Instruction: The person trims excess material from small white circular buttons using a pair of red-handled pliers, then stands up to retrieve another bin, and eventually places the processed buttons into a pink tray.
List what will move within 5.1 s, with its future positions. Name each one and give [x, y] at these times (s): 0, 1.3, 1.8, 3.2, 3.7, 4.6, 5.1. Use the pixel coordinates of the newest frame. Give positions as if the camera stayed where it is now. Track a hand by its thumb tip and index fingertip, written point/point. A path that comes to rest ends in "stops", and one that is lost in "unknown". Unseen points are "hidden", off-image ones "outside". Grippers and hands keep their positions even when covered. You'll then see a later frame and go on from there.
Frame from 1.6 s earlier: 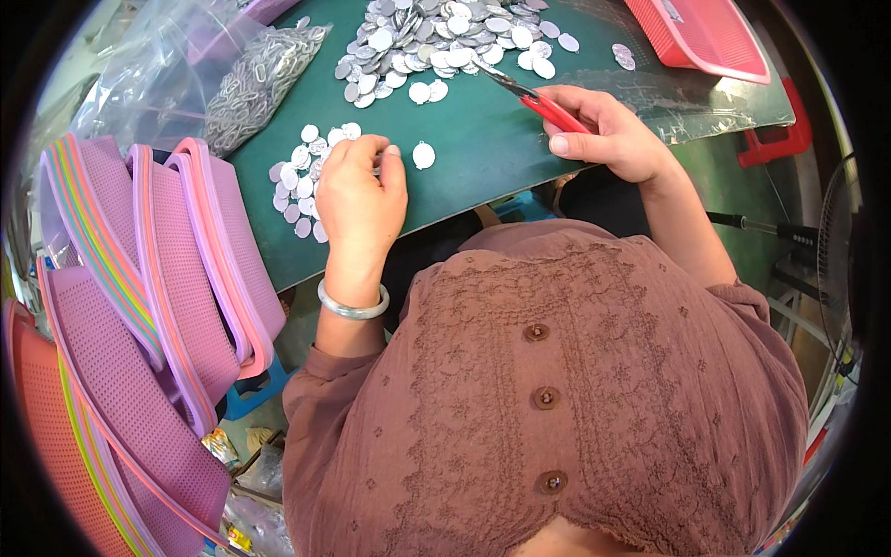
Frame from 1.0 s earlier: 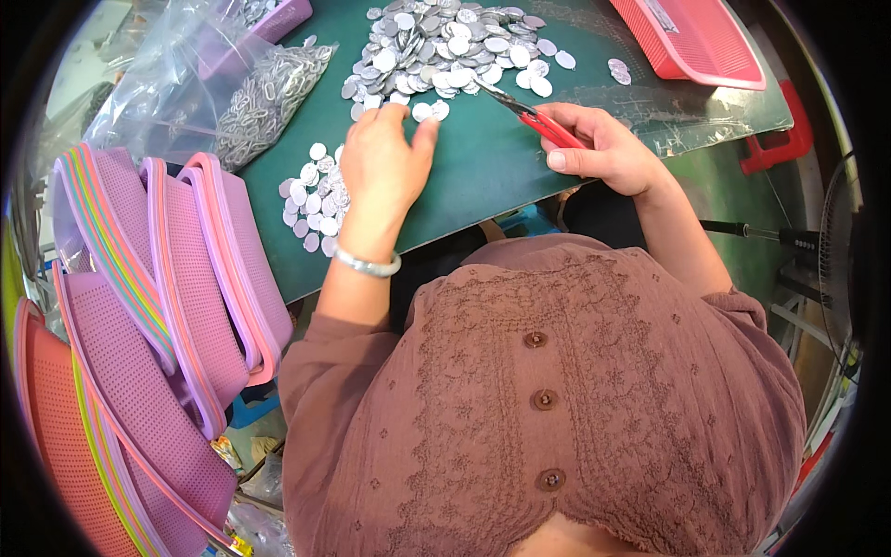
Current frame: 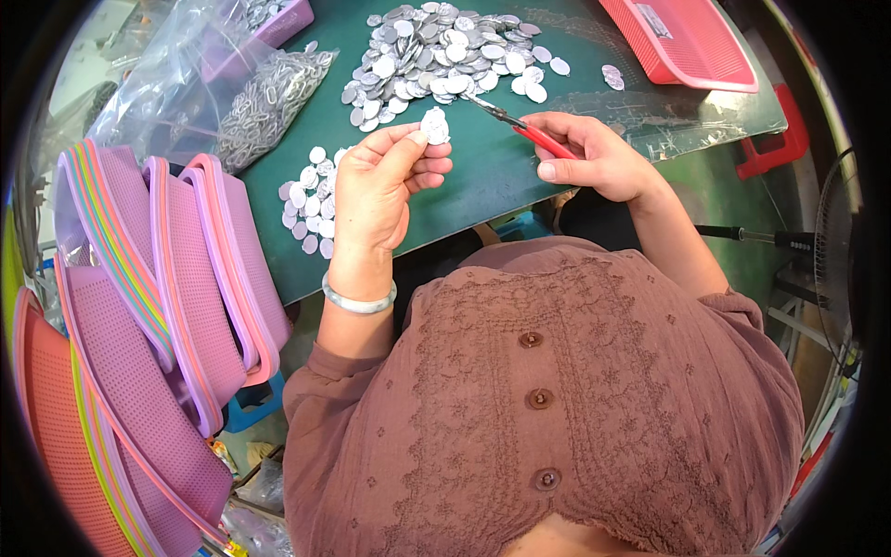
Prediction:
small white button: [434, 130] [430, 174] hidden hidden hidden hidden hidden
small white button: [437, 113] [437, 113] [435, 117] [432, 131] [410, 143] [416, 179] [412, 202]
left hand: [416, 135]/[426, 130] [415, 166]/[425, 177] [430, 122]/[424, 102] [404, 127]/[425, 123] [384, 122]/[419, 110] [405, 176]/[403, 160] [403, 115]/[387, 110]

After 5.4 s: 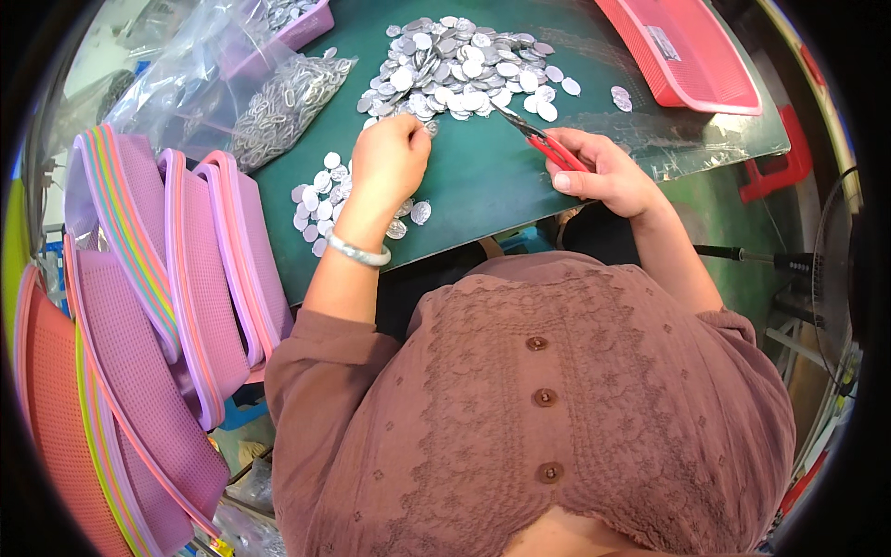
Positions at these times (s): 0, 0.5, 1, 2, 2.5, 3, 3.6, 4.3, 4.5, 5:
red-handled pliers: [543, 142] [541, 146] [535, 166] [536, 171] [552, 140] [554, 132] [559, 128] stops
small white button: [429, 128] [452, 137] [459, 151] [458, 180] [435, 196] stops
small white button: hidden hidden hidden hidden hidden [457, 131] [459, 152] [477, 147] [475, 156] [474, 190]
left hand: [427, 135]/[417, 136] [441, 145]/[443, 141] [453, 153]/[455, 152] [450, 180]/[453, 182] [425, 121]/[413, 105] [431, 140]/[447, 133] [455, 155]/[446, 143] [457, 139]/[481, 127] [469, 150]/[481, 135] [415, 161]/[416, 144]
right hand: [557, 184]/[536, 149] [553, 187]/[533, 150] [547, 208]/[525, 169] [549, 208]/[529, 169] [557, 178]/[543, 143] [566, 169]/[543, 140] [575, 166]/[547, 136] stops

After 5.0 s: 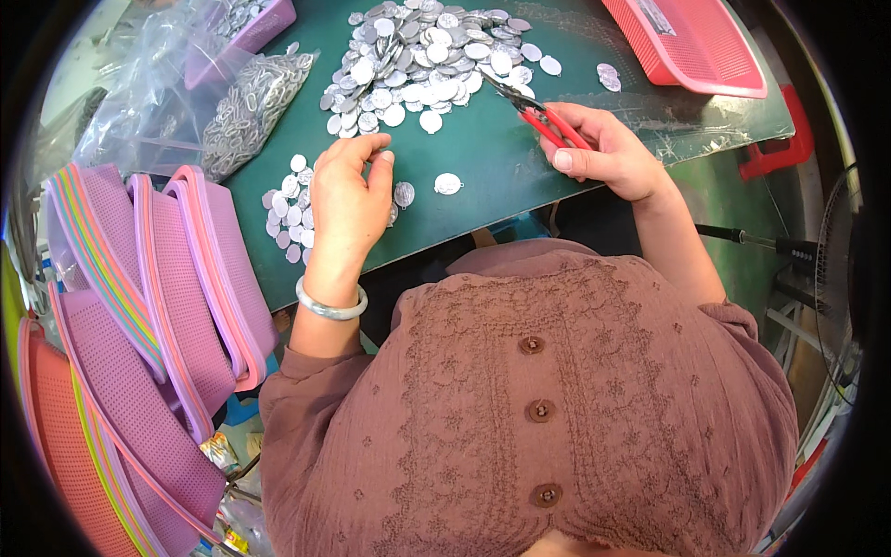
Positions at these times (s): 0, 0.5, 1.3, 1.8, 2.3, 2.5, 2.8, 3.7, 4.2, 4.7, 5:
red-handled pliers: [539, 117] [539, 116] [519, 187] [505, 201] [500, 205] [507, 211] [502, 209] [537, 135] [539, 134] [541, 119] [564, 137]
small white button: [447, 184] [441, 192] [434, 182] [420, 196] [418, 200] [426, 206] [425, 205] [409, 194] hidden hidden hidden
small white button: [430, 121] [430, 121] [430, 121] [430, 121] [430, 121] [430, 121] [430, 121] [430, 121] [424, 122] [391, 165] [413, 200]
left hand: [382, 157]/[382, 139] [436, 203]/[415, 199] [440, 184]/[444, 169] [419, 200]/[423, 183] [417, 203]/[422, 189] [425, 206]/[431, 195] [425, 205]/[430, 192] [375, 161]/[403, 164] [437, 128]/[412, 126] [386, 153]/[395, 152] [411, 202]/[410, 187]
right hand: [555, 161]/[528, 126] [559, 164]/[529, 128] [539, 242]/[516, 190] [519, 253]/[497, 204] [515, 256]/[493, 205] [520, 257]/[496, 210] [519, 255]/[494, 201] [556, 181]/[531, 145] [558, 178]/[528, 143] [561, 162]/[531, 135] [573, 181]/[557, 156]

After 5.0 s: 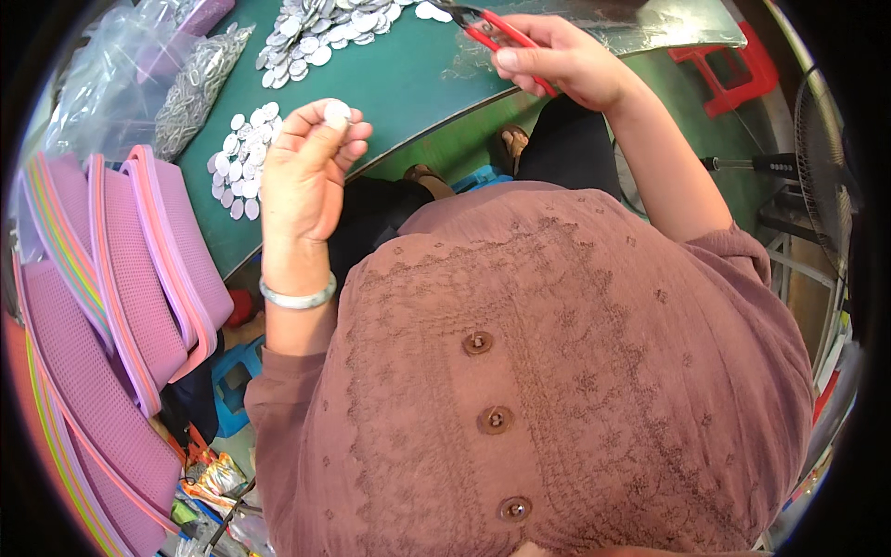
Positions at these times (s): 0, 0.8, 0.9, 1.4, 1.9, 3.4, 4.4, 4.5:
red-handled pliers: [482, 28] [462, 168] [461, 170] [455, 179] [372, 231] [336, 300] [403, 226] [403, 221]
small white button: [337, 113] [356, 187] [353, 188] [345, 201] [258, 344] [269, 365] [299, 291] [298, 289]
left hand: [337, 117]/[335, 107] [363, 174]/[369, 163] [362, 175]/[368, 164] [356, 187]/[362, 173] [264, 336]/[261, 325] [270, 350]/[267, 326] [304, 272]/[312, 257] [303, 270]/[310, 254]
right hand: [497, 60]/[482, 53] [487, 220]/[458, 147] [485, 219]/[457, 148] [478, 230]/[450, 158] [408, 272]/[362, 216] [383, 336]/[325, 277] [438, 272]/[390, 204] [438, 271]/[392, 203]

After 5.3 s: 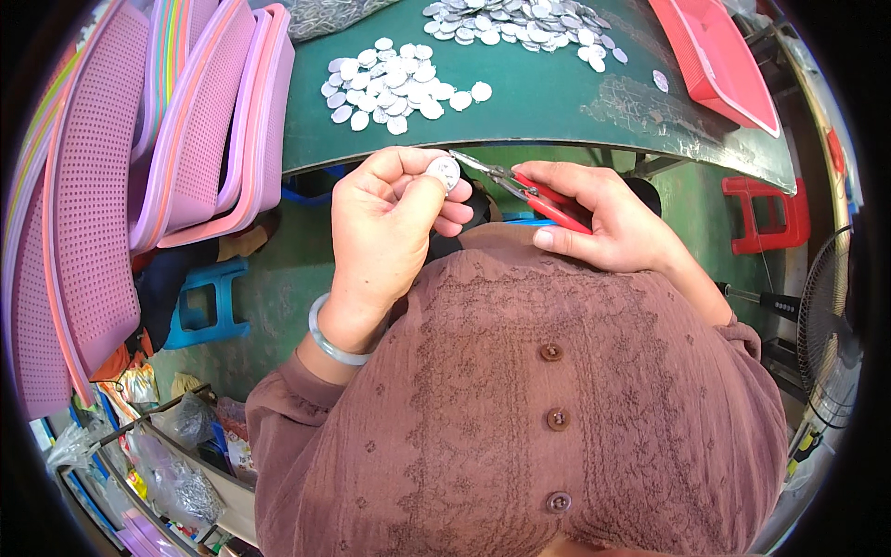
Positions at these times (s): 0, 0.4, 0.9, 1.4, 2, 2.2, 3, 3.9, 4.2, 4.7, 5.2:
red-handled pliers: [526, 192] [527, 193] [529, 201] [526, 205] [529, 194] [530, 195] [534, 200] [601, 179] [657, 208] [689, 226] [673, 220]

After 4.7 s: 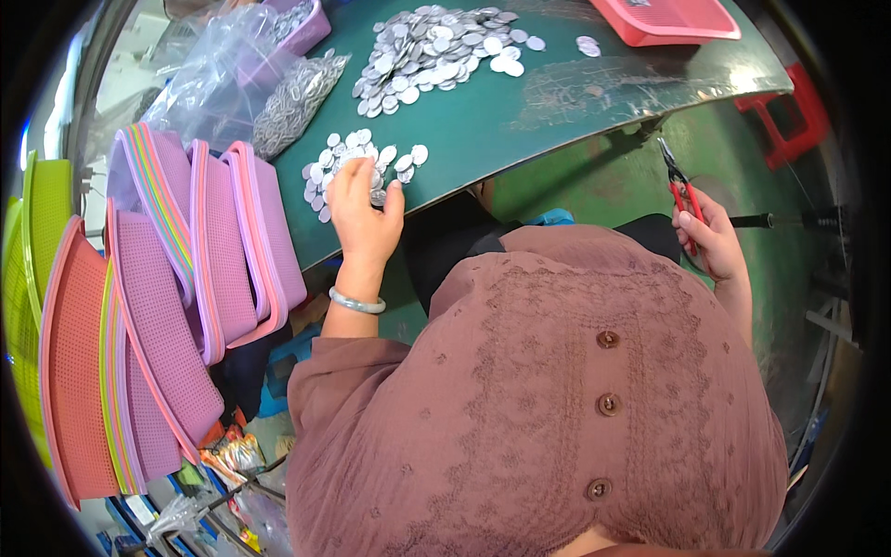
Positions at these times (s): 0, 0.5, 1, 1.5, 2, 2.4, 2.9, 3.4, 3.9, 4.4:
red-handled pliers: [679, 185] [663, 184] [772, 397] [804, 421] hidden [837, 324] [757, 337] [630, 359] [472, 326] hidden
light blue plastic stool: [551, 219] [551, 219] [551, 219] [551, 219] [551, 219] [551, 219] [551, 219] [551, 219] [527, 294] [524, 341]
left hand: [391, 184]/[376, 160] [401, 162]/[402, 143] [811, 245]/[823, 240] [726, 232]/[714, 206] [698, 256]/[682, 248] [670, 406]/[658, 407] [703, 382]/[691, 372] [615, 359]/[627, 338] [462, 337]/[466, 311] unknown
right hand: [681, 214]/[672, 187] [657, 208]/[652, 184] [765, 404]/[757, 403] [803, 422]/[797, 419] unknown

